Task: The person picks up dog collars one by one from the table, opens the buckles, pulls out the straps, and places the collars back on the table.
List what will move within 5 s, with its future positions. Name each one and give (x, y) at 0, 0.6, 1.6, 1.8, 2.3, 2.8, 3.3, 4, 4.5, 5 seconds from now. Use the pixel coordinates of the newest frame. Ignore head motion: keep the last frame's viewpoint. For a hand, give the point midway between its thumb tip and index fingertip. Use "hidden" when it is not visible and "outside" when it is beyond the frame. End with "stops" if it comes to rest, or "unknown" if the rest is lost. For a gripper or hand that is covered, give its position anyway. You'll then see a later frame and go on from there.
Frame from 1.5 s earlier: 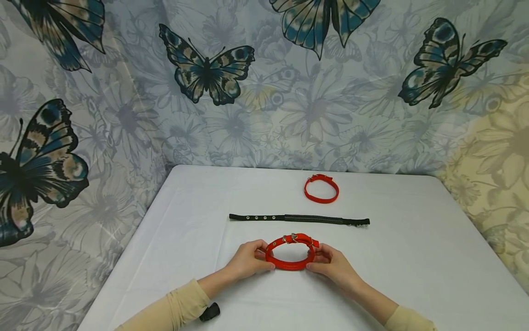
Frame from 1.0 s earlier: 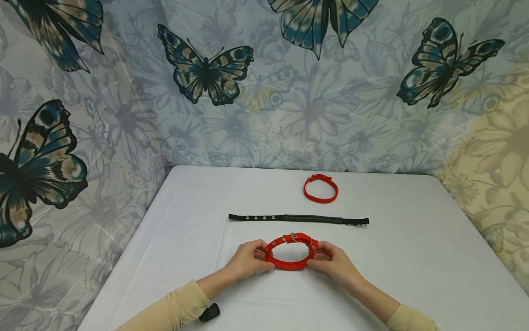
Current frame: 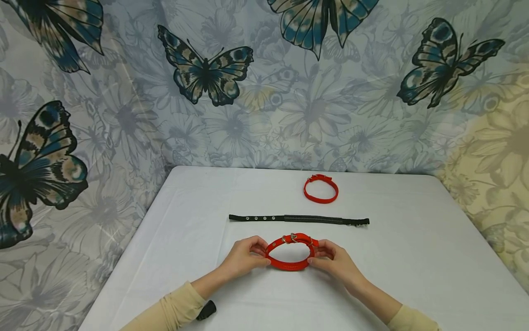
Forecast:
left hand: (277, 257) (276, 256) (277, 252) (277, 251) (279, 249) (285, 246) (283, 246) (287, 242) (300, 243) (297, 240)
right hand: (317, 254) (316, 252) (315, 248) (314, 246) (313, 246) (312, 246) (308, 245) (303, 243) stops

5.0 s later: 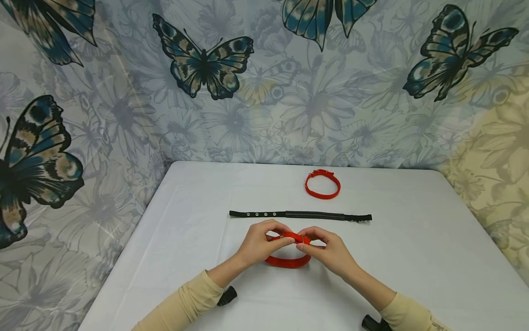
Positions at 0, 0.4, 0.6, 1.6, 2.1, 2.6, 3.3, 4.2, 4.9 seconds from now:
red dog collar: (288, 251) (288, 250) (287, 250) (286, 252) (287, 253) (289, 258) (290, 265) (295, 261) (295, 261)
left hand: (299, 238) (298, 237) (298, 236) (302, 243) (303, 239) (302, 234) (294, 228) (294, 225) (295, 222)

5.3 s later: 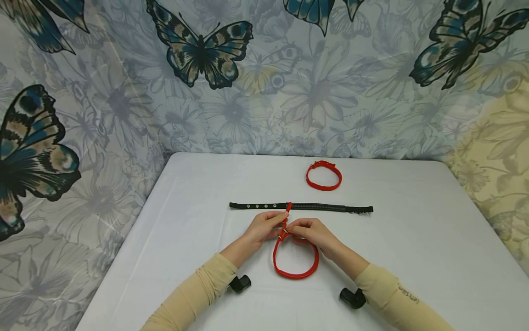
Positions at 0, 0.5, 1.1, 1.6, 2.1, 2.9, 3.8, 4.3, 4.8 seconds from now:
left hand: (296, 215) (296, 215) (296, 222) (291, 246) stops

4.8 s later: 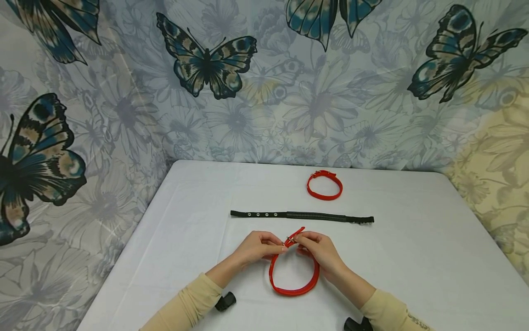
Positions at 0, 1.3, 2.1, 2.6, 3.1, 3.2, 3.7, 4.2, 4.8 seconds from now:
right hand: (302, 238) (302, 238) (305, 236) (303, 237) (306, 236) (306, 235) (305, 237) (306, 237) (314, 230)

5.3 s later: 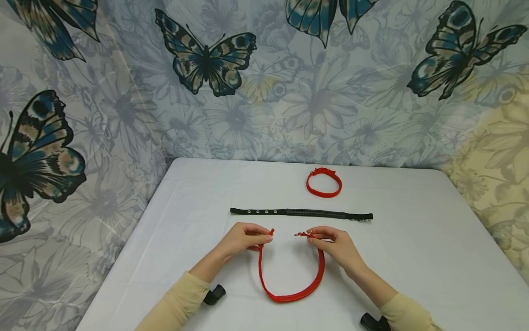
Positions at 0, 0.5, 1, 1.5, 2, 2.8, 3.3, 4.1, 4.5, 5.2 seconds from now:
red dog collar: (292, 271) (295, 269) (302, 236) stops
left hand: (278, 239) (257, 222) (242, 218) (244, 224) (243, 235) (242, 237) (264, 224) (302, 198) (311, 189) (318, 185)
right hand: (316, 237) (345, 229) (372, 234) (372, 235) (382, 235) (383, 238) (372, 223) (358, 197) (355, 190) (354, 186)

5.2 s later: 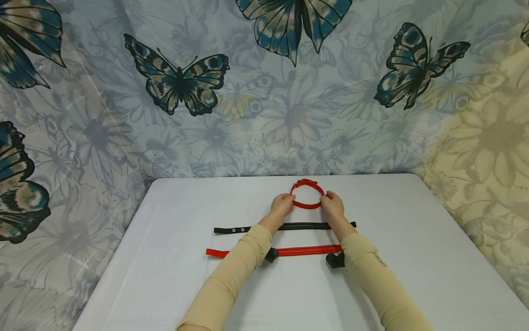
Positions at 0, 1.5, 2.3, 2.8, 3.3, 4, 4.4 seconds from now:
red dog collar: (308, 194) (282, 209) (277, 241) (276, 263) (276, 272) stops
left hand: (300, 195) (273, 210) (265, 247) (263, 271) (262, 281) stops
right hand: (334, 195) (307, 208) (303, 239) (302, 262) (303, 271) stops

